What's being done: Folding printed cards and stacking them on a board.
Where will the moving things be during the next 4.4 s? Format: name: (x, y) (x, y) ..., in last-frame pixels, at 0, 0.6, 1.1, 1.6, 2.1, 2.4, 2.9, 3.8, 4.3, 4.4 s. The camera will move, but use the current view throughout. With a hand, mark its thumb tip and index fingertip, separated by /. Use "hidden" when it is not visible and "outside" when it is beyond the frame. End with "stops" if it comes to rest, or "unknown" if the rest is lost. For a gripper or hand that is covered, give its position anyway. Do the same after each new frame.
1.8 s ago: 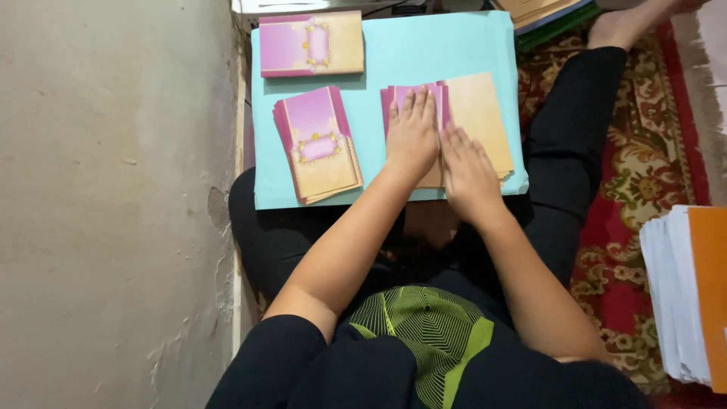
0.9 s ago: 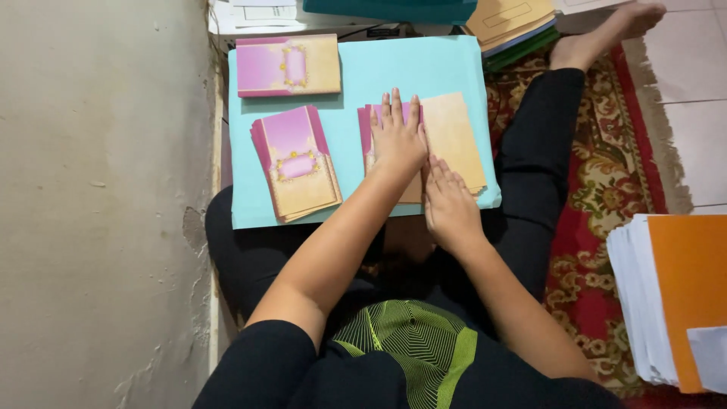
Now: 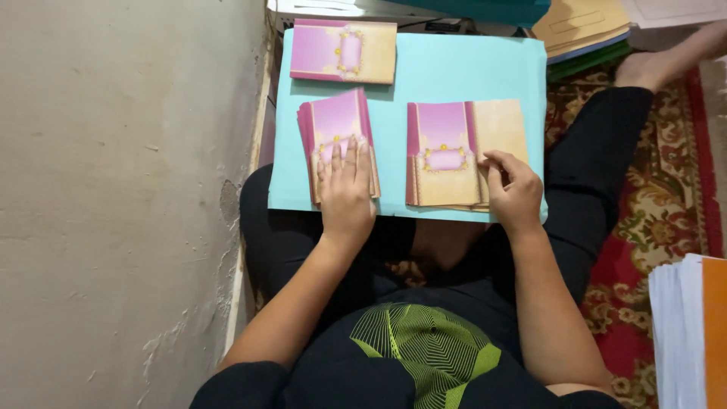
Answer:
pink and cream printed card: (466, 153) (466, 153) (469, 147) (469, 147) (472, 146) (474, 128) (447, 156) (440, 152) (435, 155) (434, 157)
left hand: (360, 179)/(366, 143) (463, 169)/(465, 136) (476, 173)/(466, 140) (475, 171)/(464, 141) (485, 215)/(482, 142) (474, 179)/(486, 134) (476, 224)/(483, 176) (461, 147)/(460, 117) (457, 142)/(462, 111) (459, 141)/(469, 114)
right hand: (492, 166)/(483, 155) (482, 171)/(521, 153) (517, 167)/(521, 143) (508, 168)/(522, 139) (510, 170)/(530, 143) (493, 165)/(500, 140) (490, 170)/(483, 158) (475, 177)/(466, 141) (467, 197)/(461, 158) (463, 215)/(459, 179)

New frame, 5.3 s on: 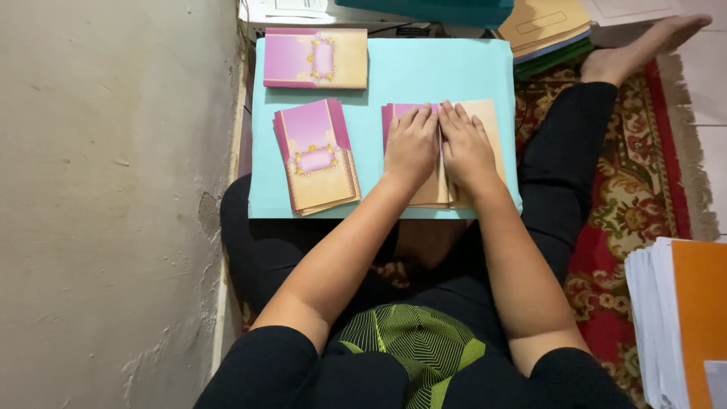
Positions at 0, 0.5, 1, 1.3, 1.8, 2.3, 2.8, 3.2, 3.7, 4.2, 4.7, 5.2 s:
pink and cream printed card: (415, 155) (416, 153) (416, 153) (411, 152) (419, 148) (418, 152) (403, 184) (316, 145) (309, 146) stops
left hand: (433, 133)/(438, 110) (433, 131)/(439, 105) (431, 130)/(435, 102) (430, 127)/(433, 102) (439, 125)/(441, 98) (453, 131)/(444, 132) (412, 223)/(434, 191) (353, 171)/(345, 142) (445, 184)/(442, 150) (447, 197)/(443, 156) (446, 198)/(442, 158) (428, 198)/(439, 145)
right hand: (448, 140)/(438, 109) (446, 209)/(441, 177) (444, 145)/(438, 112) (444, 194)/(437, 162) (442, 140)/(446, 109) (448, 169)/(446, 137) (449, 170)/(449, 139) (453, 169)/(453, 139) (455, 167)/(453, 137) (470, 167)/(500, 150) (498, 162)/(506, 132) (498, 163)/(499, 137)

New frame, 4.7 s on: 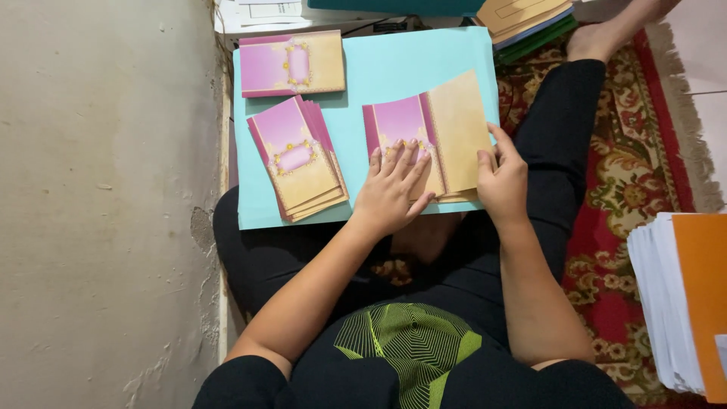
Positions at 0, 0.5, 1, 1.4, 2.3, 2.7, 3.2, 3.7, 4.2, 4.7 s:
pink and cream printed card: (432, 144) (426, 139) (402, 150) (400, 150) (399, 151) (397, 152) (399, 154) stops
left hand: (435, 195)/(427, 155) (416, 196)/(420, 142) (416, 194)/(433, 157) (421, 166)/(426, 135) (419, 150)/(416, 115) (418, 150)/(413, 115) (421, 148)/(415, 113) (417, 135)/(419, 102) (415, 130)/(410, 100) (418, 134)/(420, 100)
right hand: (483, 154)/(488, 124) (483, 156)/(482, 129) (437, 168)/(442, 134) (434, 173)/(428, 162) (434, 143)/(418, 112) (436, 170)/(421, 138) (427, 143)/(416, 110) (439, 186)/(424, 157) (431, 151)/(420, 118) (430, 147)/(425, 115)

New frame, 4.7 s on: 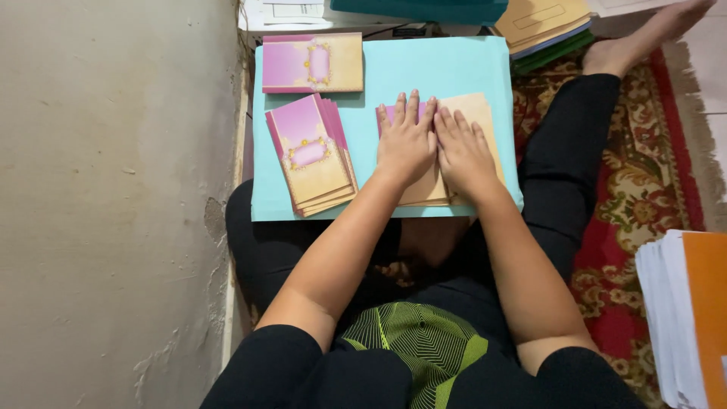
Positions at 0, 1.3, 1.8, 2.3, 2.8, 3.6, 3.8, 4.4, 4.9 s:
pink and cream printed card: (413, 153) (320, 154) (309, 161) stops
pink and cream printed card: hidden (440, 150) (440, 150) (440, 150) (434, 142) (412, 148) stops
left hand: (428, 134)/(431, 101) (338, 184)/(349, 151) (430, 168)/(434, 142) (437, 158)/(433, 128) (444, 164)/(438, 121) (431, 176)/(449, 154) (448, 202)/(450, 161) (429, 136)/(430, 107) (434, 139)/(431, 108)
right hand: (439, 147)/(436, 116) (449, 147)/(451, 127) (446, 152)/(450, 129) (473, 156)/(493, 136) (490, 147)/(491, 123) (451, 154)/(452, 131) (452, 155)/(440, 148) (441, 187)/(440, 177) (437, 143)/(435, 112)

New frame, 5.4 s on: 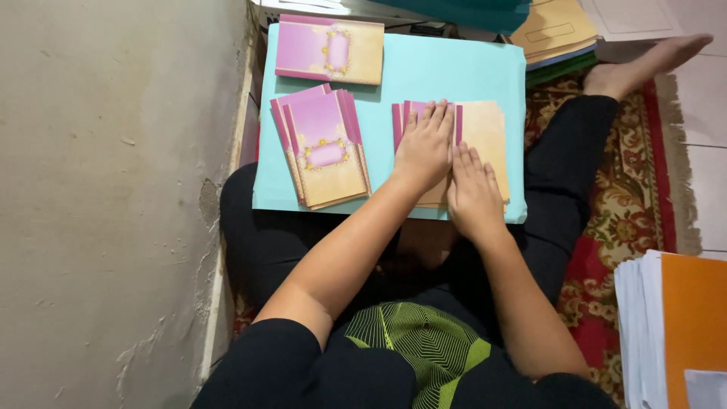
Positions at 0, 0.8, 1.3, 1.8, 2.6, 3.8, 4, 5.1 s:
pink and cream printed card: (429, 153) (433, 154) (434, 154) (431, 154) (434, 159) (329, 140) stops
left hand: (449, 141)/(452, 107) (454, 139)/(460, 109) (453, 140)/(457, 107) (451, 139)/(453, 107) (456, 235)/(459, 174) (400, 174)/(391, 141) (466, 188)/(465, 148) (466, 206)/(467, 145)
right hand: (454, 183)/(454, 148) (458, 194)/(462, 161) (464, 171)/(460, 137) (460, 138)/(457, 106) (485, 184)/(489, 137) (476, 181)/(466, 153) (473, 183)/(467, 154) (515, 173)/(529, 144)

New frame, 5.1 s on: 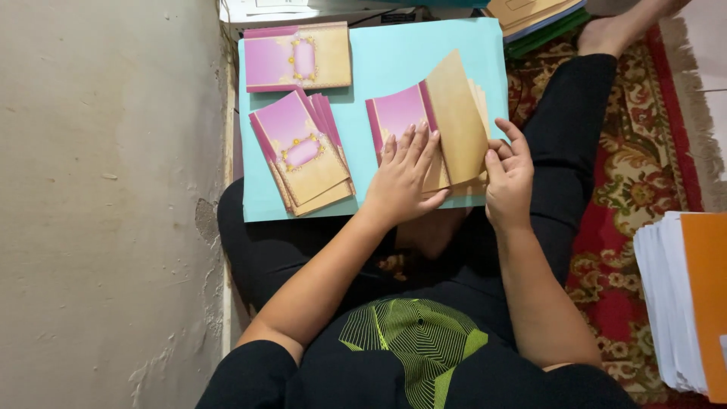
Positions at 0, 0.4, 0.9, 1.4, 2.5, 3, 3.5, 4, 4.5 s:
pink and cream printed card: (432, 134) (425, 122) (407, 142) (406, 143) (407, 143) (405, 146) (406, 141) (390, 175) (305, 153)
left hand: (447, 194)/(437, 132) (412, 166)/(422, 125) (434, 193)/(438, 151) (421, 127)/(420, 98) (425, 134)/(423, 99) (430, 120)/(432, 93) (426, 116)/(420, 87) (420, 239)/(417, 177) (350, 187)/(337, 151)
right hand: (491, 154)/(501, 122) (481, 152)/(488, 135) (438, 162)/(449, 123) (428, 186)/(428, 150) (437, 128)/(432, 94) (437, 169)/(433, 137) (438, 150)/(433, 116) (449, 153)/(440, 119) (443, 153)/(435, 124)

